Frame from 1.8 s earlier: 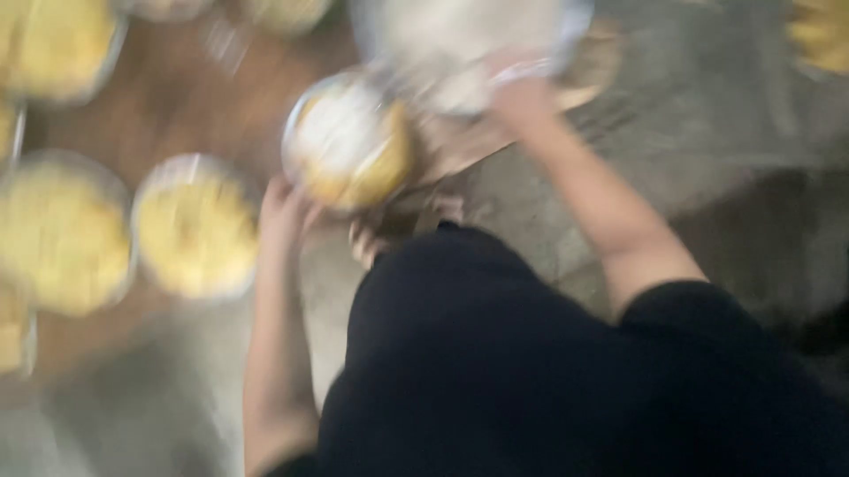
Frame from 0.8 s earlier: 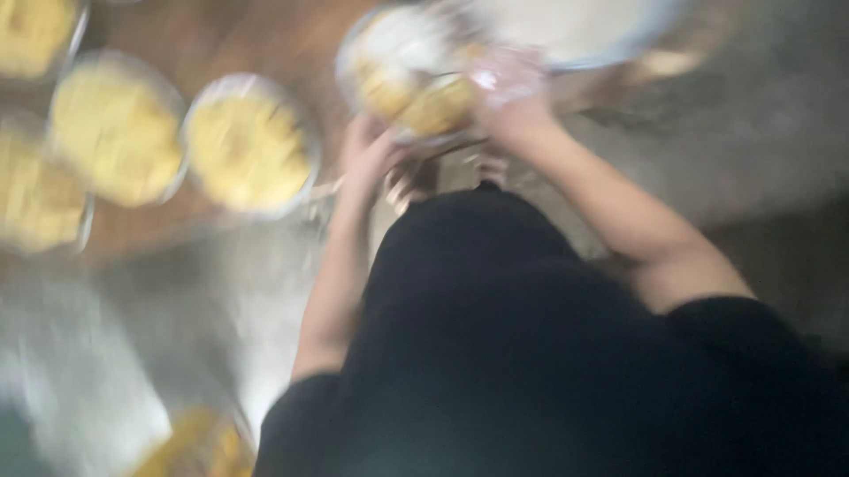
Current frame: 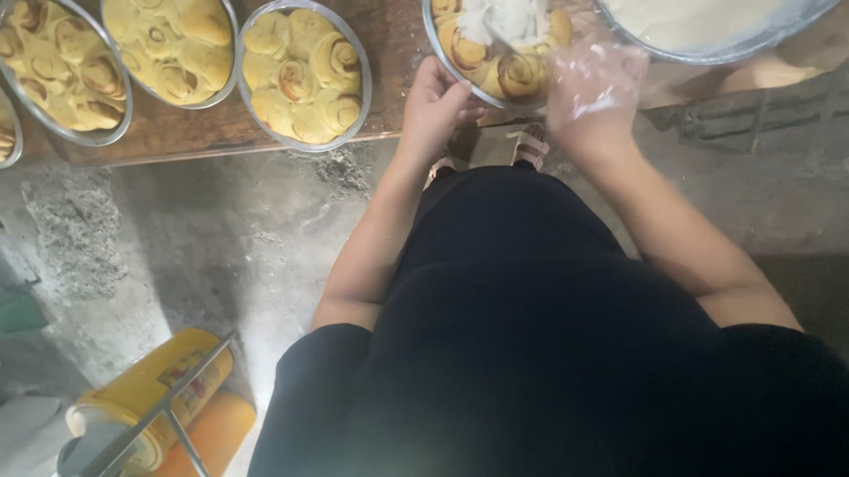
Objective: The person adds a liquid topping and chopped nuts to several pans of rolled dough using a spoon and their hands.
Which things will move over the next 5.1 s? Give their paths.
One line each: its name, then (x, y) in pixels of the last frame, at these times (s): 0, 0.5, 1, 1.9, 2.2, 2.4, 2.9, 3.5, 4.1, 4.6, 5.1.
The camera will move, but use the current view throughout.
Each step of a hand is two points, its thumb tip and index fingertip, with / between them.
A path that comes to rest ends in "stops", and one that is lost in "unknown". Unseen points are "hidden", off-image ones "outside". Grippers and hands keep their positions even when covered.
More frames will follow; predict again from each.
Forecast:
round metal pan of iced rolls: (501, 33) (498, 36) (446, 47) (476, 28) (478, 25) (469, 28) (466, 52) (486, 35) (500, 43) (482, 52) (493, 38)
metal spoon: (511, 48) (577, 37) (635, 28) (606, 13) (592, 6) (599, 3) outside (500, 52) (521, 63) (632, 19) (507, 60)
left hand: (465, 80)/(460, 72) (462, 78)/(461, 56) (398, 106)/(385, 86) (465, 89)/(458, 63) (462, 82)/(456, 53) (455, 79)/(446, 52) (425, 117)/(418, 101) (467, 92)/(459, 70) (463, 85)/(460, 65) (448, 123)/(444, 112) (469, 94)/(467, 73)
right hand: (567, 85)/(557, 71) (567, 55)/(558, 46) (679, 47)/(683, 45) (558, 50)/(549, 42) (579, 62)/(570, 54) (557, 94)/(548, 83) (651, 16)/(647, 20) (563, 69)/(558, 66) (604, 88)/(597, 85) (669, 32)/(663, 37) (570, 71)/(573, 67)

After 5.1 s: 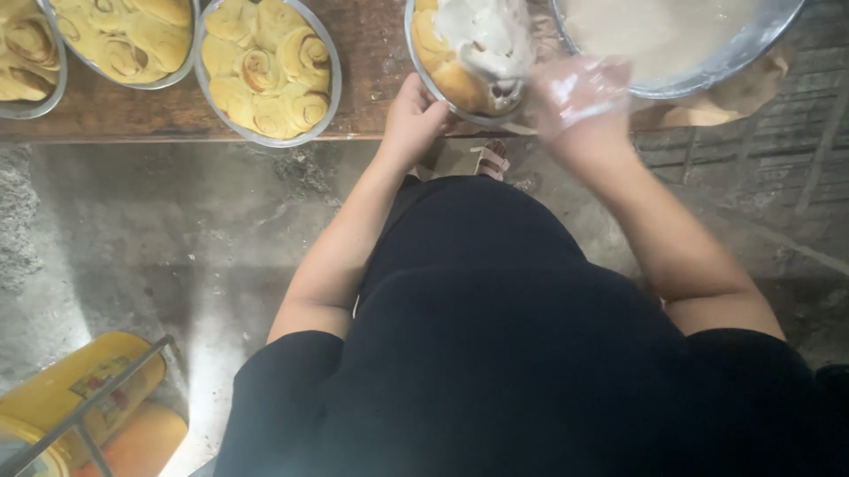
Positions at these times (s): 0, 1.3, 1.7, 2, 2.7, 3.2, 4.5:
metal spoon: (488, 70) (588, 23) (475, 51) (483, 43) (500, 26) (482, 67) (519, 71)
left hand: (447, 100)/(445, 79) (405, 112)/(401, 100) (439, 103)/(437, 80) (426, 96)/(429, 66) (417, 90)/(419, 68) (430, 86)/(427, 77) (413, 112)/(408, 93)
right hand: (547, 88)/(550, 85) (620, 40)/(615, 45) (524, 69)/(509, 61) (548, 62)/(533, 59) (562, 33)/(550, 39) (540, 88)/(534, 80) (578, 98)/(566, 89)

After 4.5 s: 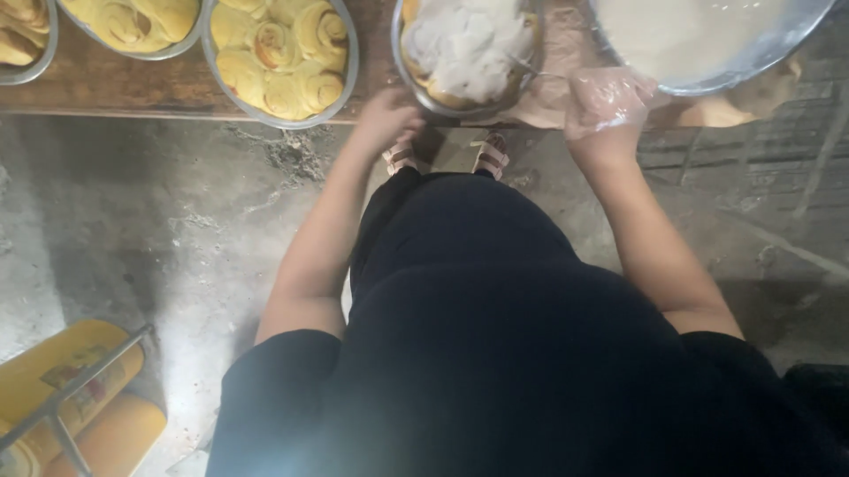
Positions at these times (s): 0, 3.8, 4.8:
round metal pan of iced rolls: (468, 44) outside outside
metal spoon: (531, 69) outside outside
left hand: (413, 107)/(407, 89) outside outside
right hand: (582, 99)/(572, 90) outside outside

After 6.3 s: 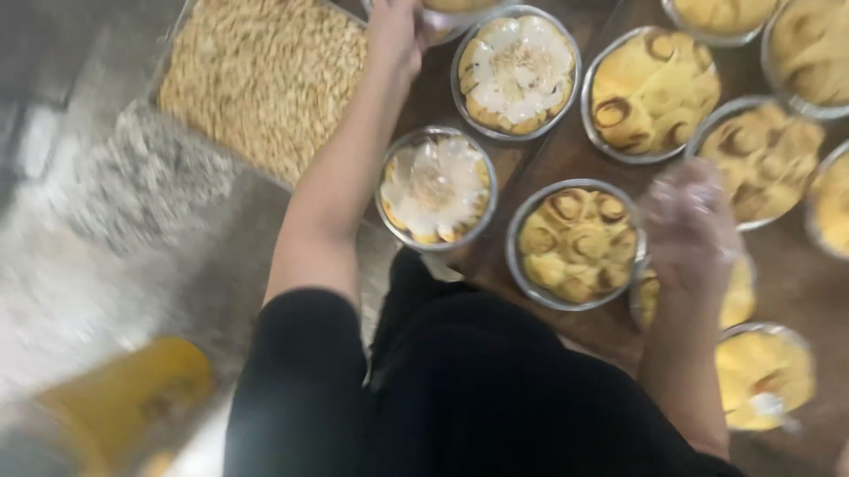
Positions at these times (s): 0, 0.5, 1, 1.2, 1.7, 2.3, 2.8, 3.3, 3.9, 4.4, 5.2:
round metal pan of iced rolls: (448, 7) (507, 56) (585, 122) (585, 122) (585, 122) hidden hidden hidden hidden hidden hidden
round metal pan of yellow rolls: (761, 376) (761, 376) (761, 376) (761, 376) (682, 389) (671, 403) (712, 428) (722, 427) (730, 434) (705, 417) (713, 440)
metal spoon: (775, 409) (775, 409) (775, 409) (775, 409) outside outside outside outside outside outside outside
right hand: (692, 206)/(680, 185) (690, 280)/(683, 281) outside outside (707, 466)/(704, 464) outside outside outside outside outside outside

